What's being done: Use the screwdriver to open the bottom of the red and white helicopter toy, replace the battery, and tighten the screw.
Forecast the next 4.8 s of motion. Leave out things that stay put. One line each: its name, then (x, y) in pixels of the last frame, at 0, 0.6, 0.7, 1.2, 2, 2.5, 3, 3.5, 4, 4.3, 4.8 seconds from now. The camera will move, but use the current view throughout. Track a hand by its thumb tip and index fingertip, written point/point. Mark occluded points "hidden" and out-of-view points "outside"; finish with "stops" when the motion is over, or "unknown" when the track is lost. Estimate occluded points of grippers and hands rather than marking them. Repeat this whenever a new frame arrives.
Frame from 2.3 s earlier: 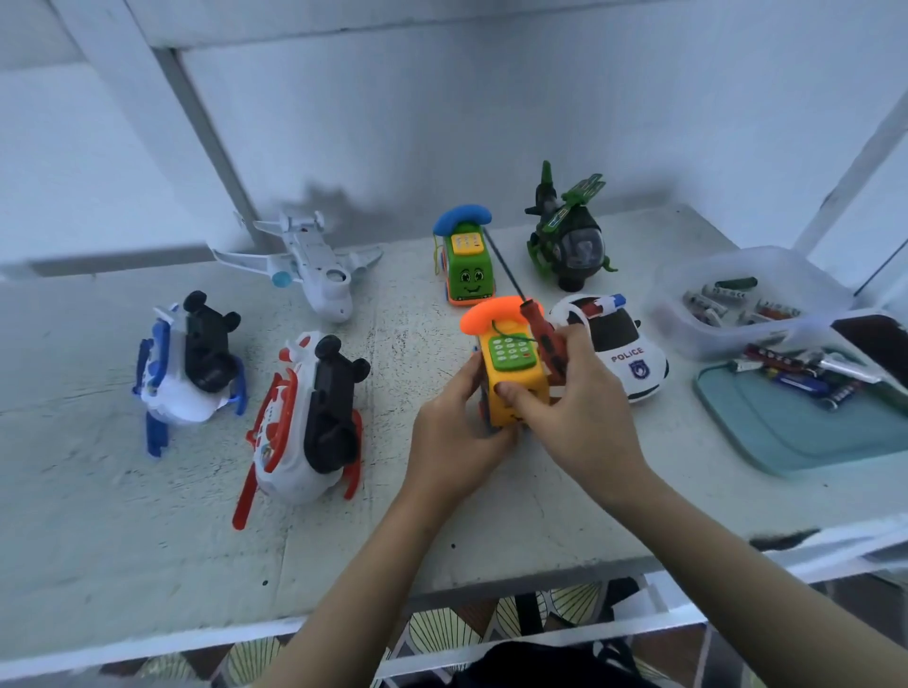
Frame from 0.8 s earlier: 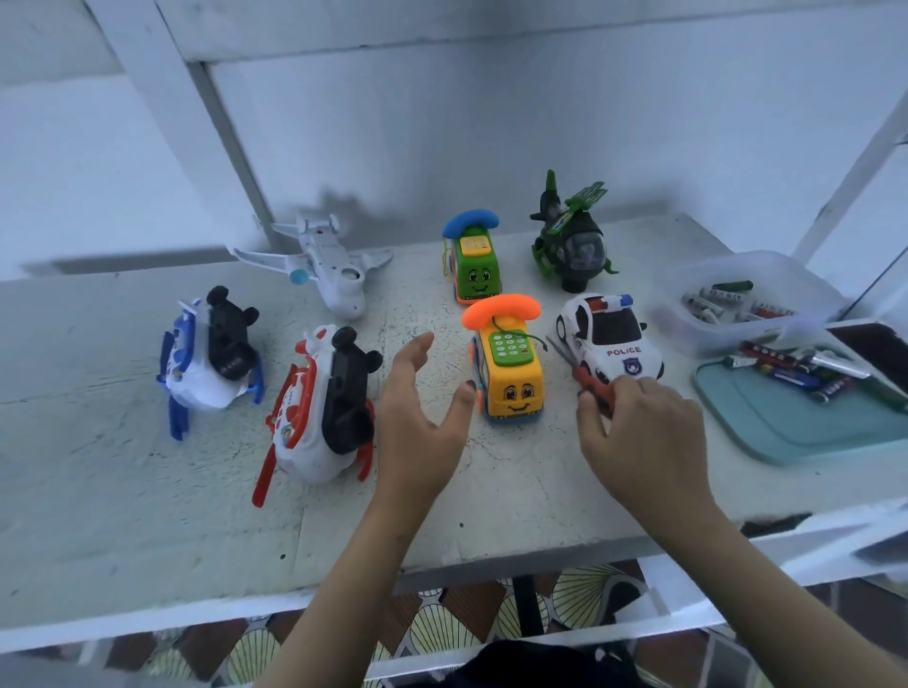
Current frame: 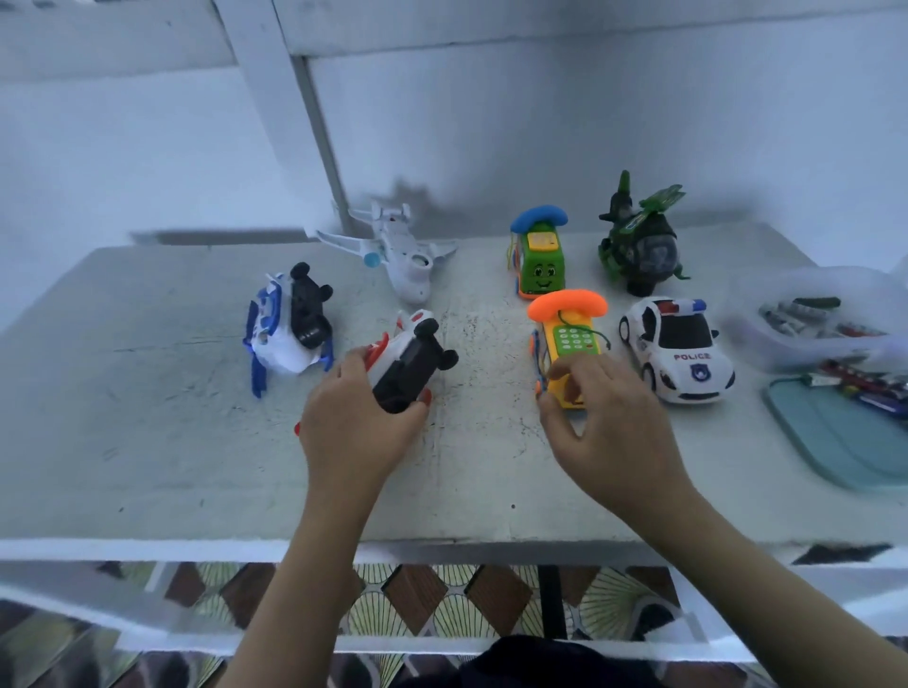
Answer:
red-handled screwdriver: (633, 389) (615, 403) (615, 403) (615, 403) (638, 403) (628, 288) (479, 325) (455, 331) (419, 309) (402, 305) (402, 294)
red and white toy helicopter: (393, 372) (431, 375) (433, 372) (446, 421) (454, 352) (465, 352) (453, 361) (449, 363) (445, 360) (448, 354) (451, 355)
left hand: (430, 387)/(372, 346) (471, 410)/(411, 370) (434, 397)/(386, 356) (400, 435)/(392, 389) (444, 402)/(405, 367) (451, 397)/(417, 350) (453, 396)/(416, 351) (449, 392)/(415, 352) stops
right hand: (542, 393)/(550, 383) (419, 369)/(430, 362) (419, 374)/(439, 350) (429, 410)/(412, 376) (630, 409)/(665, 444) (619, 283)/(631, 250) (494, 333)/(480, 299) (481, 334)/(463, 300) (418, 299)/(426, 266) (428, 277)/(413, 259) (420, 248)/(415, 220)

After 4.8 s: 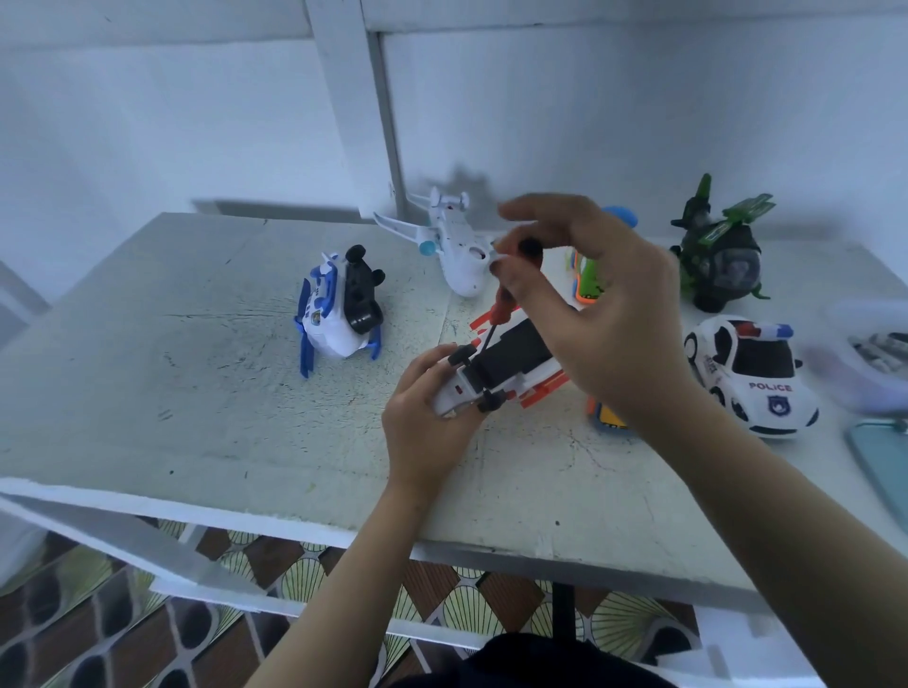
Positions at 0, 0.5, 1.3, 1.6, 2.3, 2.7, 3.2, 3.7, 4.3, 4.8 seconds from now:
red-handled screwdriver: (504, 302) (496, 299) (498, 291) (499, 292) (496, 288) (502, 292) (508, 294) (516, 291) stops
right hand: (505, 247)/(503, 217) (486, 247)/(487, 214) (506, 252)/(484, 232) (496, 231)/(504, 200) (510, 247)/(485, 218) (504, 242)/(497, 201) (519, 243)/(521, 200) (534, 245)/(537, 191) (542, 252)/(525, 217) (525, 259)/(519, 212)

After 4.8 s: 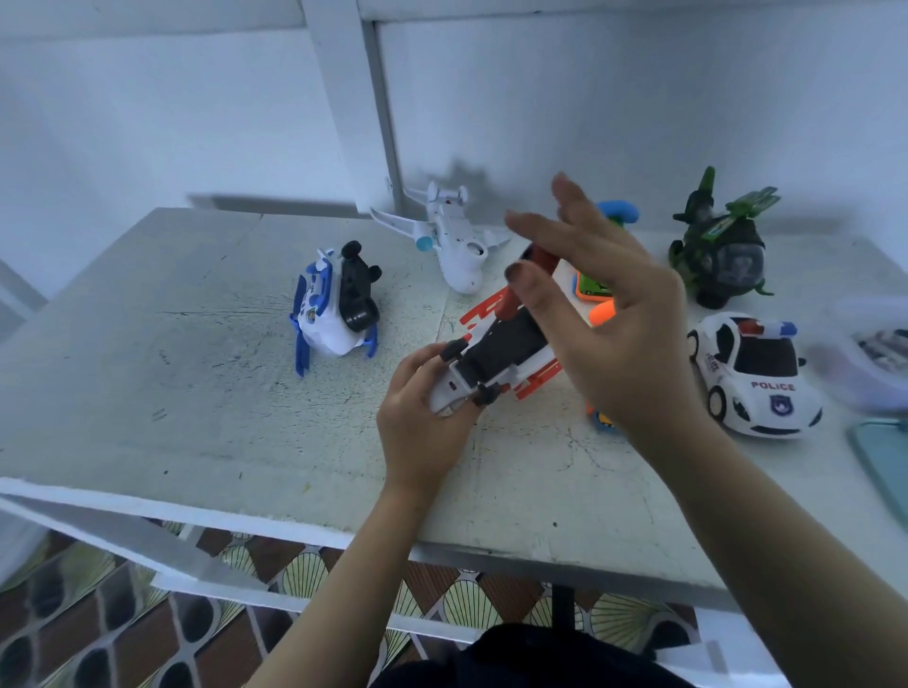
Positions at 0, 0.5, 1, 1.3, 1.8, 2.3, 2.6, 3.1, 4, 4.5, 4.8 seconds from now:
red-handled screwdriver: (515, 294) (520, 296) (523, 294) (525, 287) (526, 286) (524, 291) (526, 292) (530, 290) (542, 362) (522, 409) (533, 382)
red and white toy helicopter: (501, 348) (503, 347) (502, 346) (503, 346) (503, 345) (500, 347) (503, 346) (500, 347) (472, 328) (466, 328) (463, 328)
left hand: (488, 387)/(458, 350) (492, 385)/(460, 349) (493, 386)/(460, 348) (490, 388)/(457, 352) (489, 390)/(458, 350) (488, 389)/(458, 351) (488, 389)/(457, 353) (491, 387)/(456, 350) (472, 381)/(434, 356) (465, 379)/(430, 357) (462, 378)/(426, 358)
right hand: (520, 260)/(515, 210) (526, 257)/(530, 215) (515, 265)/(527, 207) (555, 257)/(542, 194) (548, 261)/(540, 206) (536, 276)/(529, 209) (543, 257)/(544, 200) (551, 265)/(537, 214) (554, 365)/(533, 341) (511, 412)/(511, 407) (525, 394)/(523, 383)

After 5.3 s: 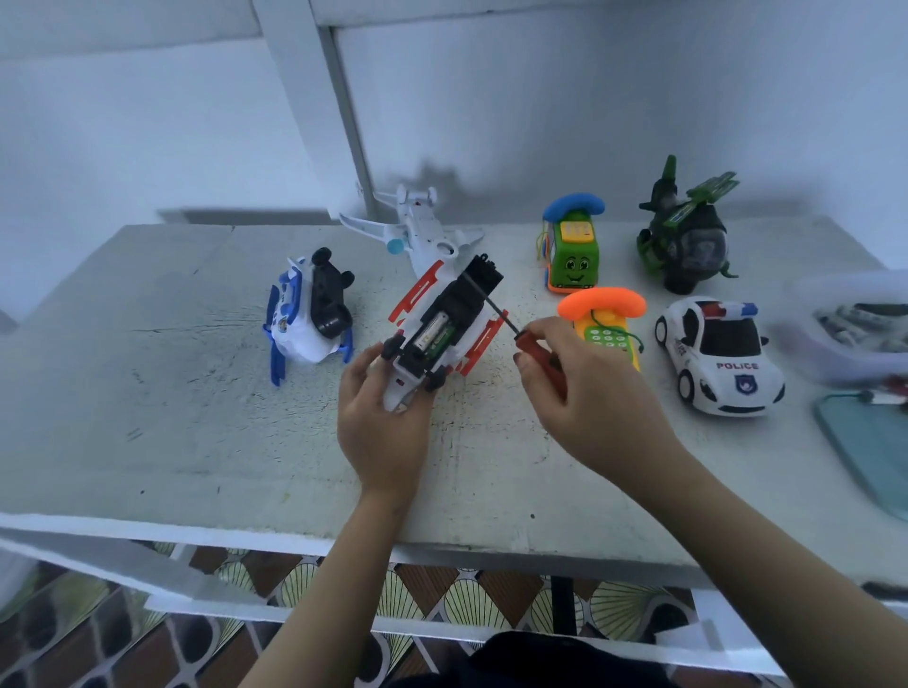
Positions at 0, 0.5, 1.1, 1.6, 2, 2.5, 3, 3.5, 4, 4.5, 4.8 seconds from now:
red-handled screwdriver: (528, 343) (649, 299) outside outside outside outside outside outside outside outside outside
red and white toy helicopter: (441, 326) (479, 257) (783, 204) outside outside (893, 229) outside outside (893, 233) outside outside
green battery: (441, 339) (486, 269) (761, 221) (875, 236) (883, 239) (887, 320) stops
white battery: (430, 331) (485, 256) (790, 198) outside outside (899, 233) outside outside (900, 265) hidden hidden
left hand: (435, 375)/(398, 344) (459, 285)/(429, 253) (730, 223)/(741, 182) (873, 234)/(867, 196) (866, 248)/(871, 210) (829, 265)/(851, 224) (854, 267)/(868, 229) (885, 263)/(869, 234) (836, 262)/(845, 229) (844, 263)/(871, 221) (847, 260)/(866, 220)
right hand: (519, 355)/(519, 340) (613, 318)/(604, 309) (882, 289)/(867, 283) outside outside outside outside outside outside outside outside

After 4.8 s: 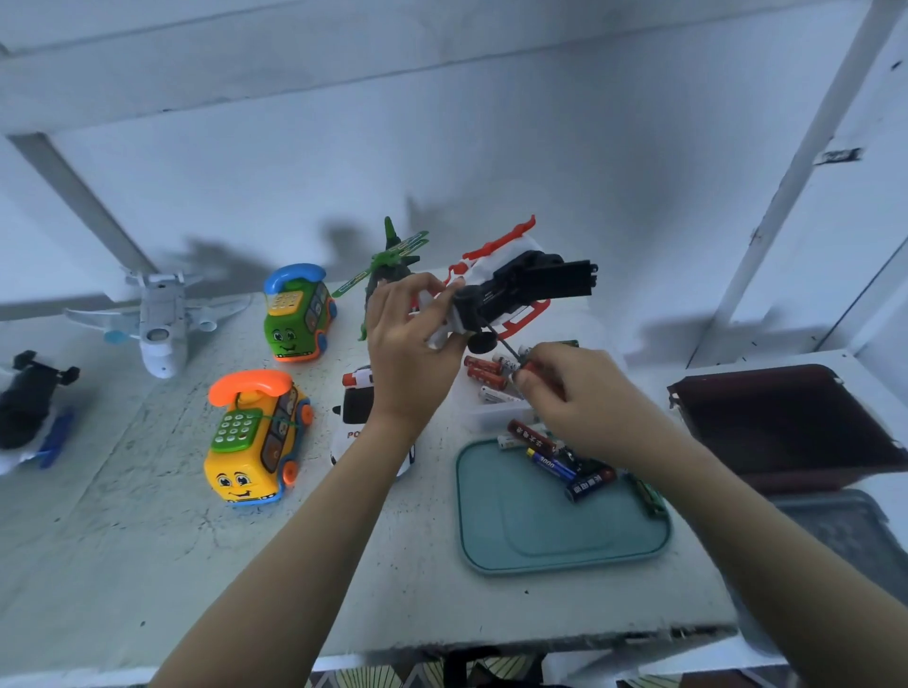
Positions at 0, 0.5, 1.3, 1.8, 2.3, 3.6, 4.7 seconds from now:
red-handled screwdriver: (528, 366) (531, 369) (549, 366) (555, 364) (534, 370) (399, 575) (399, 575)
red and white toy helicopter: (498, 285) (485, 290) (482, 294) (472, 296) (481, 297) (291, 524) (279, 547)
left hand: (456, 319)/(451, 284) (444, 323)/(443, 286) (442, 314)/(445, 293) (429, 313)/(434, 296) (431, 314)/(439, 300) (240, 593)/(249, 507) (239, 581)/(252, 510)
right hand: (516, 370)/(528, 391) (528, 369)/(529, 398) (536, 357)/(528, 382) (543, 356)/(553, 369) (534, 366)/(540, 384) (464, 455)/(480, 453) (234, 512)/(248, 502)

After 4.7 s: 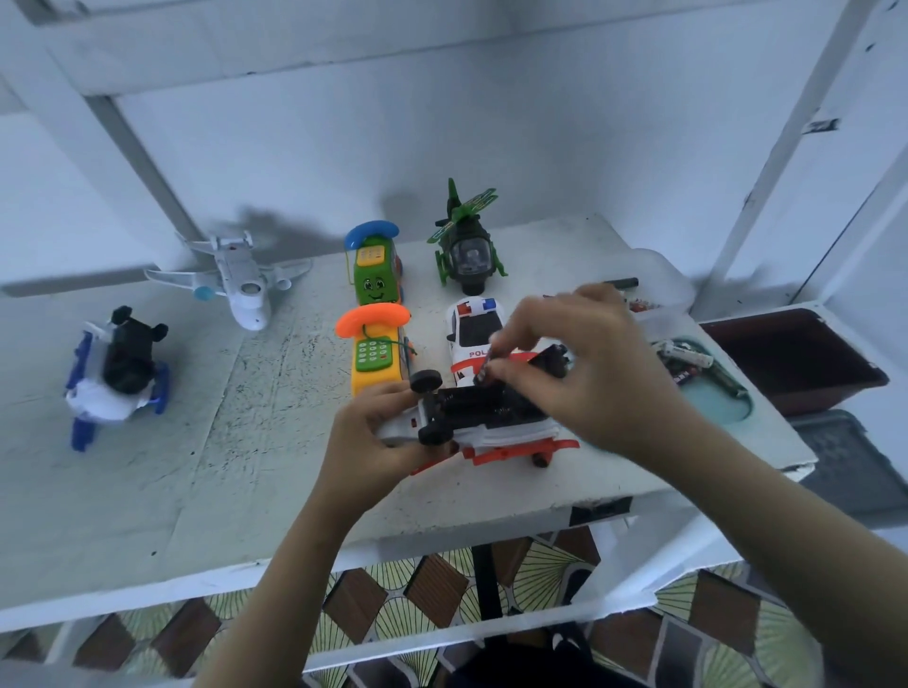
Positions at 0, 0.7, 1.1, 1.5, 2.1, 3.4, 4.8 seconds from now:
red and white toy helicopter: (482, 413) (446, 415) (449, 408) (447, 410) (484, 400) (476, 404) (490, 396)
dark red battery: (487, 374) hidden hidden hidden (475, 403) hidden hidden
blue battery: (643, 367) (643, 367) (643, 367) (643, 367) hidden (469, 366) (480, 401)
right hand: (485, 364)/(495, 356) (466, 398)/(464, 407) (474, 410)/(454, 403) (474, 411)/(479, 425) (544, 315)/(510, 299) (468, 384)/(462, 361) (632, 367)/(622, 359)

